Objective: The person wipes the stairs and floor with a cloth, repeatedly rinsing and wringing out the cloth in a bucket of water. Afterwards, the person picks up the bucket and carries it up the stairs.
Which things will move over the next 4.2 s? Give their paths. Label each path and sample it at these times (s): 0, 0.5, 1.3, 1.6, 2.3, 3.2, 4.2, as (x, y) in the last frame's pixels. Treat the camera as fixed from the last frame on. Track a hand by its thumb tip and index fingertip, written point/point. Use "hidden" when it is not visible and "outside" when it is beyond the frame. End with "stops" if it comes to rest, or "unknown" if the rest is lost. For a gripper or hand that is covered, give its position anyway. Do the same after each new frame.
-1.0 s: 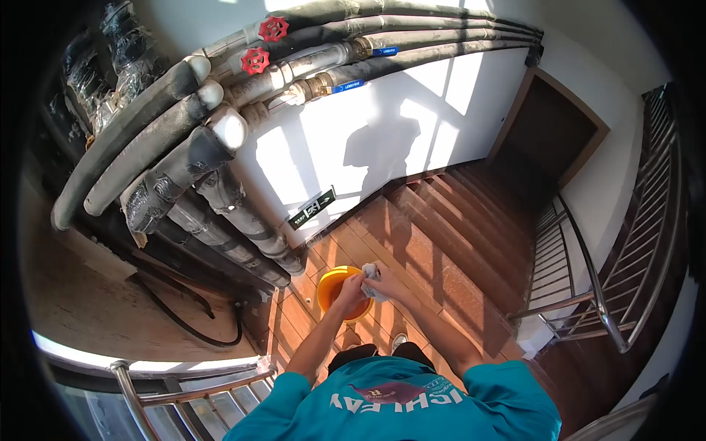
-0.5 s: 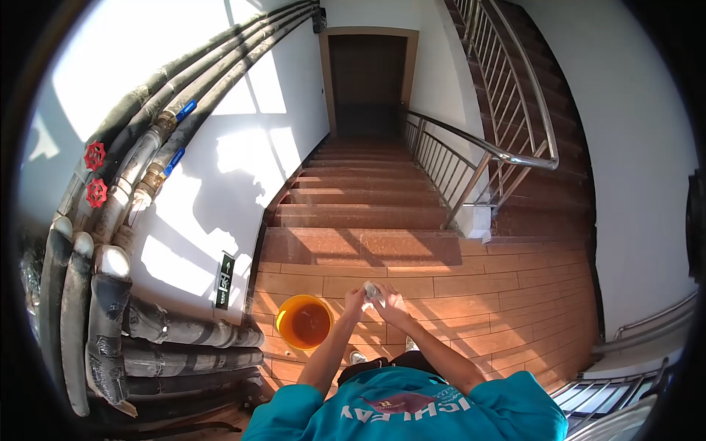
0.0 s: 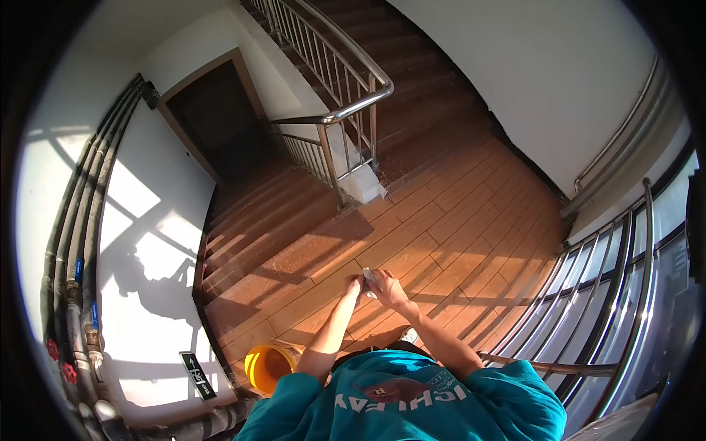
white cloth: (368, 282) (442, 238) (475, 192) (505, 150) (506, 128) (518, 110) (534, 103)
left hand: (362, 270)/(367, 272) (434, 236)/(437, 237) (474, 180)/(473, 182) (498, 148)/(497, 152) (503, 124)/(496, 125) (512, 94)/(509, 95) (524, 109)/(523, 113)
right hand: (372, 285)/(372, 271) (463, 219)/(457, 211) (569, 105)/(543, 90) (517, 141)/(517, 144) (512, 128)/(513, 128) (522, 112)/(522, 111) (541, 99)/(540, 103)

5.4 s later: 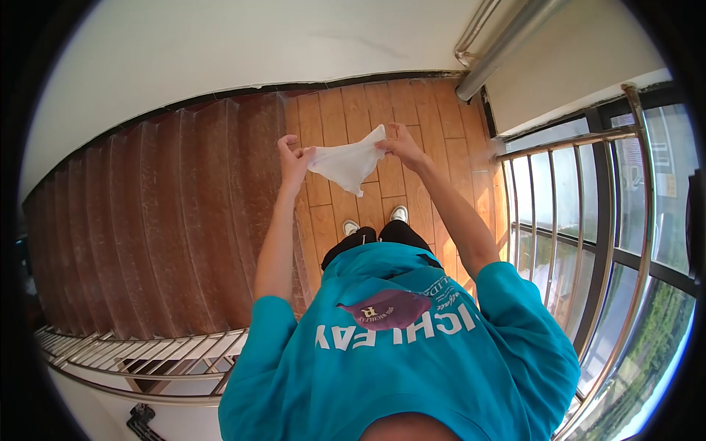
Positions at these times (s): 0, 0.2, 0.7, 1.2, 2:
white cloth: (349, 163) (350, 157) (348, 153) (347, 138) (351, 173)
left hand: (310, 145)/(302, 142) (327, 168)/(324, 154) (318, 146)/(314, 145) (317, 118)/(314, 127) (324, 152)/(330, 154)
right hand: (380, 143)/(384, 127) (382, 137)/(378, 135) (380, 137)/(383, 129) (378, 116)/(375, 126) (370, 156)/(372, 146)

